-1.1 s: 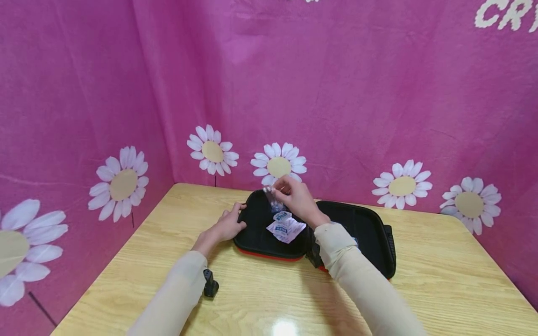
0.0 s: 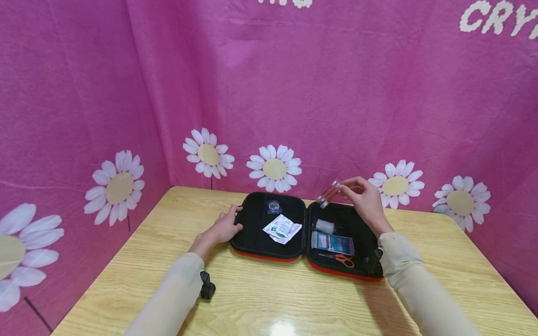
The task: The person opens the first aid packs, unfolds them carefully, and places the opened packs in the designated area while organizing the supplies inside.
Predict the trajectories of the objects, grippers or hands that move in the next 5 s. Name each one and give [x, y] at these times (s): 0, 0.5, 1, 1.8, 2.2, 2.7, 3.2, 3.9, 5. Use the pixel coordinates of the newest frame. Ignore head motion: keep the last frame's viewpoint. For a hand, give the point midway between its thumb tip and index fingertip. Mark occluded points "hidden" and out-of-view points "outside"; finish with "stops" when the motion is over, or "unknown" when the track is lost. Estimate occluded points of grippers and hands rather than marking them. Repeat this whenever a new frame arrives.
clear packet of cotton swabs: [329, 193] [355, 202] [369, 215] [365, 220] [365, 221] [357, 221] [345, 223] [334, 222] [336, 222]
right hand: [340, 185] [368, 194] [385, 206] [380, 212] [381, 215] [374, 216] [359, 222] [350, 224] [302, 231]

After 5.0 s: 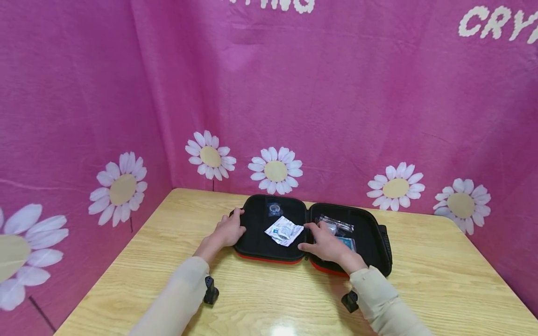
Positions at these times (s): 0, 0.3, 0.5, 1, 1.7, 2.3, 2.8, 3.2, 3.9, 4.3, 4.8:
small white square packet: [286, 230] [286, 230] [286, 230] [286, 230] [286, 230] [286, 230] [290, 231] [287, 226] [283, 219] [278, 218] [270, 221]
left hand: [249, 216] [249, 216] [249, 215] [255, 212] [259, 214] [292, 222] [297, 230] [295, 223] [293, 215] [289, 216] [280, 212]

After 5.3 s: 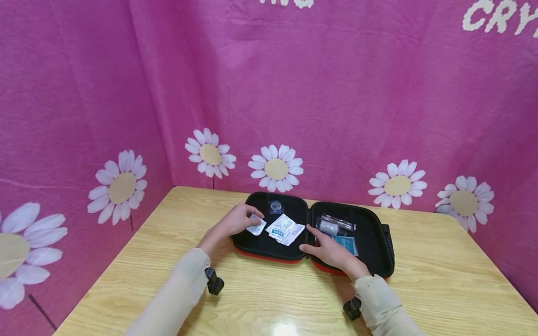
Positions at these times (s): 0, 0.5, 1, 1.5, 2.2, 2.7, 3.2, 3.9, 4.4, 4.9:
small white square packet: [256, 226] [253, 235] [252, 235] [268, 242] [274, 245] stops
blue and white wipe packet: [278, 231] [278, 231] [278, 231] [278, 231] [278, 231] [278, 231] [278, 231] [278, 230] [273, 224] [256, 218]
left hand: [266, 218] [262, 228] [255, 230] [267, 238] [267, 238] [265, 227] [277, 221] [282, 227] [275, 221] [259, 215]

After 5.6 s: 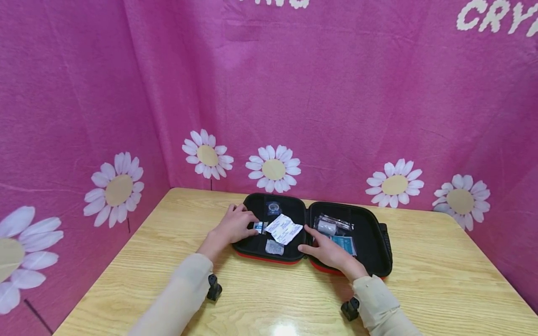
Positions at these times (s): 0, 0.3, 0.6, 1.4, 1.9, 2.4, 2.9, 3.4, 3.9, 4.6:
blue and white wipe packet: [260, 227] [267, 230] [266, 227] hidden hidden hidden hidden hidden hidden [284, 226]
white wrapped adhesive bandage strips: [284, 230] [284, 230] [284, 230] [284, 230] [284, 230] [293, 232] [297, 235] [296, 235] [291, 234] [283, 233]
left hand: [262, 225] [269, 224] [265, 224] [269, 227] [273, 216] [290, 229] [299, 235] [300, 230] [293, 222] [278, 220]

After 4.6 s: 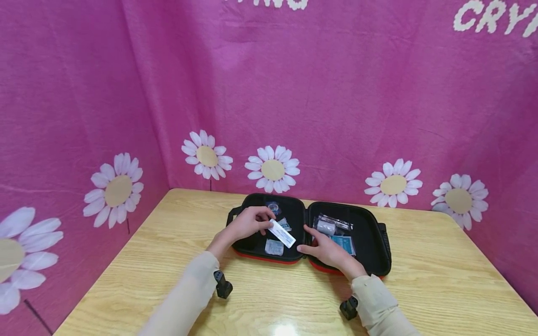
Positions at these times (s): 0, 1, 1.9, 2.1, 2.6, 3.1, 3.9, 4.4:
white wrapped adhesive bandage strips: [282, 233] [252, 223] [250, 221] [246, 222] [260, 230] [273, 234] [279, 238] [279, 238]
left hand: [277, 220] [247, 216] [245, 212] [243, 212] [256, 222] [266, 224] [269, 220] [265, 217]

